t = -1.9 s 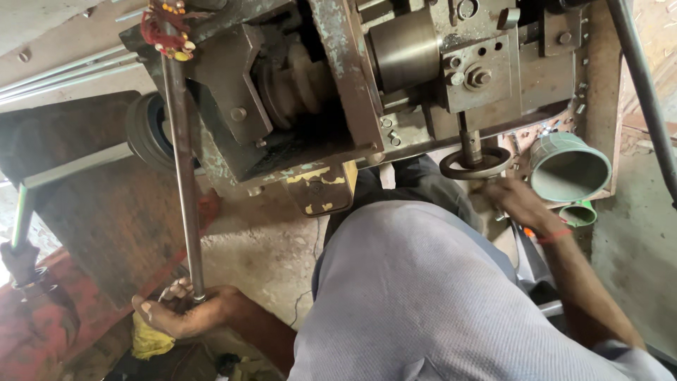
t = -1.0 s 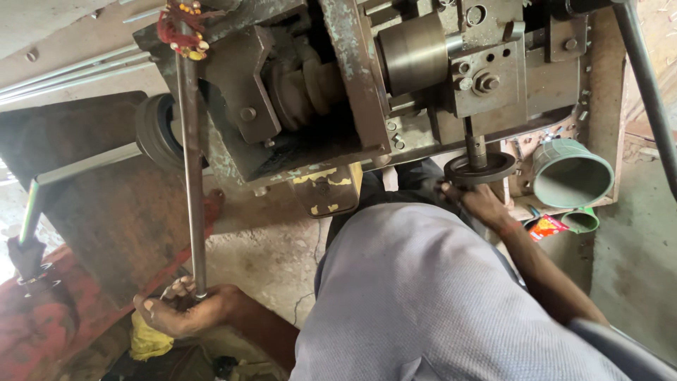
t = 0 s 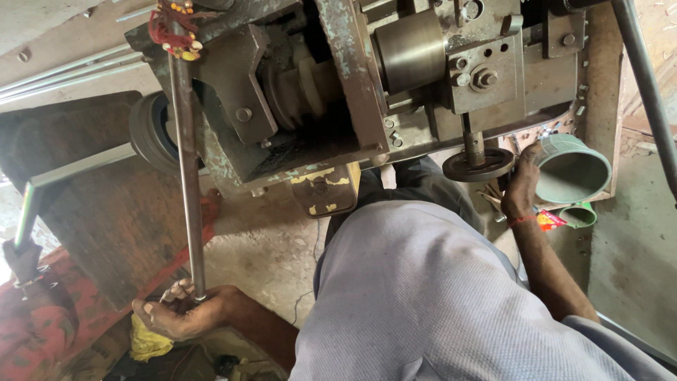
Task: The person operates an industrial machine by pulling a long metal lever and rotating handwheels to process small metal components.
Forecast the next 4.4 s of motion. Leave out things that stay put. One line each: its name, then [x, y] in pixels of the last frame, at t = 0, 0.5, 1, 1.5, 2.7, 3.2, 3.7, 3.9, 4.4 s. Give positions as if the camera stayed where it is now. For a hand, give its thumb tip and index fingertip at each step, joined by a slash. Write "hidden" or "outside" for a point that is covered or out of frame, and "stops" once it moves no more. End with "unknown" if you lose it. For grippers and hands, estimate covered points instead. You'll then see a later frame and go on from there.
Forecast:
long metal lever with red thread: [188, 159] [187, 155] [196, 159] [188, 160] [189, 161] [184, 161] [190, 160] [190, 161] [203, 162]
left hand: [148, 312]/[137, 291] [152, 308]/[140, 288] [169, 319]/[151, 306] [146, 314]/[135, 296] [148, 313]/[137, 296] [156, 313]/[138, 304] [165, 299]/[139, 316] [154, 314]/[137, 304] [198, 288]/[168, 311]
right hand: [541, 144]/[508, 168] [468, 176]/[472, 174] [475, 171]/[471, 163] [476, 169]/[474, 165] [528, 155]/[507, 184] [487, 185]/[478, 180] [465, 183]/[463, 173] [448, 189]/[447, 195] [456, 180]/[452, 172]

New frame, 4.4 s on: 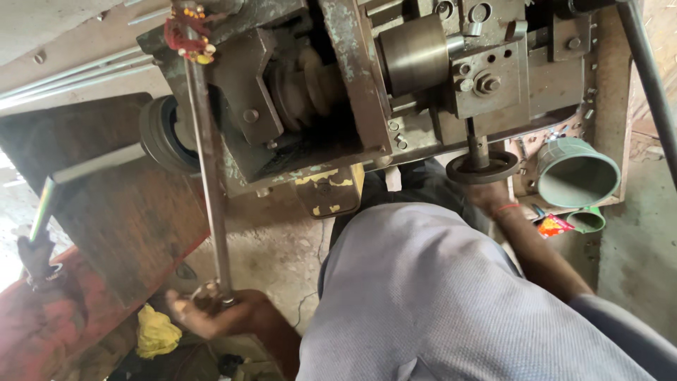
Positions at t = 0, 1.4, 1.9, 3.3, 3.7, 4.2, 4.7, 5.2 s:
long metal lever with red thread: [209, 162] [195, 159] [204, 162] [202, 163] [202, 164] [201, 161] [201, 162] [212, 162]
left hand: [204, 285]/[174, 307] [166, 301]/[147, 301] [184, 292]/[161, 304] [164, 314]/[152, 295] [171, 309]/[156, 302] [165, 310]/[153, 293] [184, 296]/[165, 302] [208, 293]/[182, 312]
right hand: [459, 182]/[456, 173] [543, 151]/[514, 178] [480, 177]/[480, 181] [469, 178]/[464, 184] [542, 153]/[513, 178] [549, 147]/[521, 171] [488, 177]/[489, 174] [484, 177]/[480, 170]

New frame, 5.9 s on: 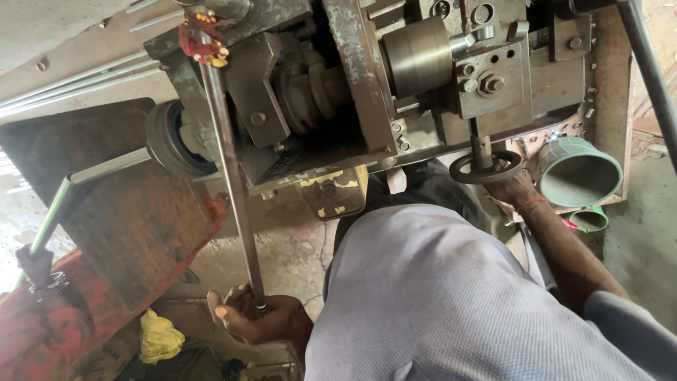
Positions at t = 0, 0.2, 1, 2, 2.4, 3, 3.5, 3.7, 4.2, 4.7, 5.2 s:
long metal lever with red thread: [230, 165] [226, 164] [207, 166] [209, 162] [206, 162] [202, 159] [213, 166] [218, 164] [205, 160] stops
left hand: [245, 294]/[218, 309] [239, 295]/[213, 308] [172, 318]/[160, 299] [187, 297]/[172, 301] [186, 299]/[169, 303] [188, 288]/[166, 302] [222, 295]/[185, 317] [229, 291]/[192, 314] [172, 314]/[153, 308] [168, 314]/[156, 293] [177, 308]/[163, 296]
right hand: [476, 175]/[471, 169] [459, 181]/[449, 170] [465, 191]/[461, 196] [550, 151]/[521, 181] [547, 147]/[517, 173] [465, 179]/[464, 171] [482, 182]/[478, 171] [480, 180]/[476, 170] [477, 188]/[470, 190] [499, 173]/[483, 174] [545, 149]/[518, 179]

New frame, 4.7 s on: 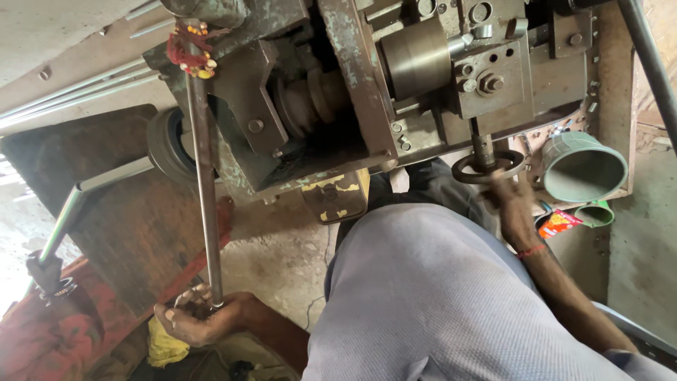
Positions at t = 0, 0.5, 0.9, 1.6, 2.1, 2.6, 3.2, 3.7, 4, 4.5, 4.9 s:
left hand: [170, 320]/[158, 299] [179, 313]/[165, 301] [173, 316]/[162, 299] [172, 319]/[157, 304] [224, 293]/[191, 319] [173, 311]/[156, 315] [174, 318]/[160, 303] [185, 302]/[166, 310] [185, 301]/[164, 310] [172, 321]/[160, 304] [215, 306]/[185, 319]
right hand: [496, 173]/[481, 174] [543, 147]/[516, 178] [547, 142]/[513, 166] [484, 192]/[476, 193] [465, 181]/[460, 175] [496, 179]/[490, 173] [542, 152]/[514, 173] [542, 146]/[516, 176] [530, 157]/[510, 179] [496, 186]/[486, 187] [482, 172]/[486, 171]

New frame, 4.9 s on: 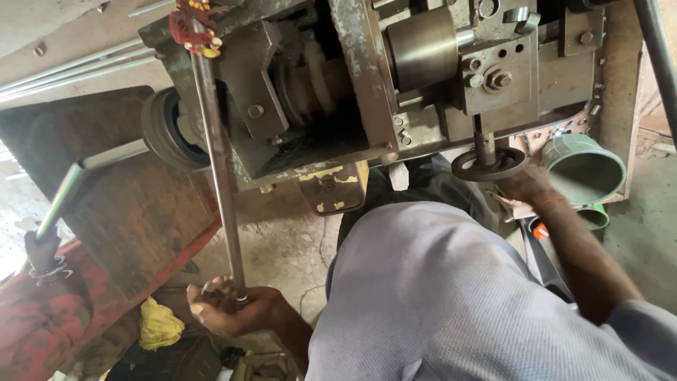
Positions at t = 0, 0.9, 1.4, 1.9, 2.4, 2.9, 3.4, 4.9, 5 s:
long metal lever with red thread: [219, 159] [205, 163] [206, 162] [205, 162] [206, 160] stops
left hand: [217, 297]/[186, 309] [184, 299]/[163, 302] [179, 297]/[160, 297] [183, 290]/[160, 299] [170, 306]/[159, 292] [172, 306]/[155, 302] [201, 285]/[172, 310] [164, 305]/[157, 283] [165, 304]/[157, 283]
right hand: [487, 170]/[491, 169] [487, 176]/[475, 183] [554, 147]/[526, 177] [557, 146]/[522, 167] [533, 161]/[510, 166] [488, 190]/[482, 192] [470, 183]/[461, 172] [555, 142]/[520, 152] [542, 149]/[514, 162]

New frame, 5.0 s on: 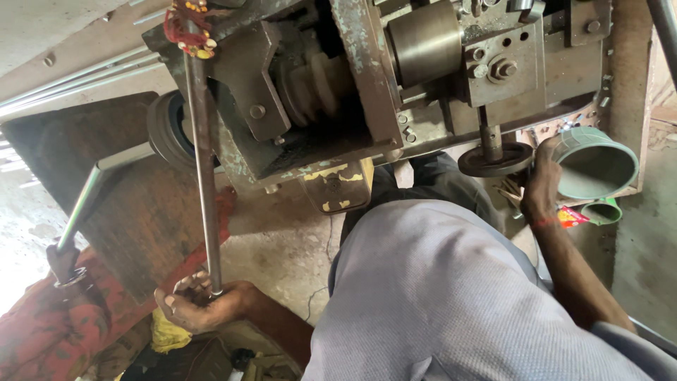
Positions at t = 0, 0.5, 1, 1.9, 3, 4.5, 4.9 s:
left hand: [167, 302]/[160, 281] [171, 303]/[162, 287] [211, 281]/[180, 304] [168, 308]/[160, 287] [189, 290]/[171, 295] [174, 309]/[159, 296] [188, 292]/[169, 301]
right hand: [547, 145]/[519, 159] [506, 176]/[500, 176] [486, 175]/[478, 168] [553, 146]/[521, 166] [472, 176]/[478, 172] [552, 149]/[521, 164] [559, 143]/[529, 170]

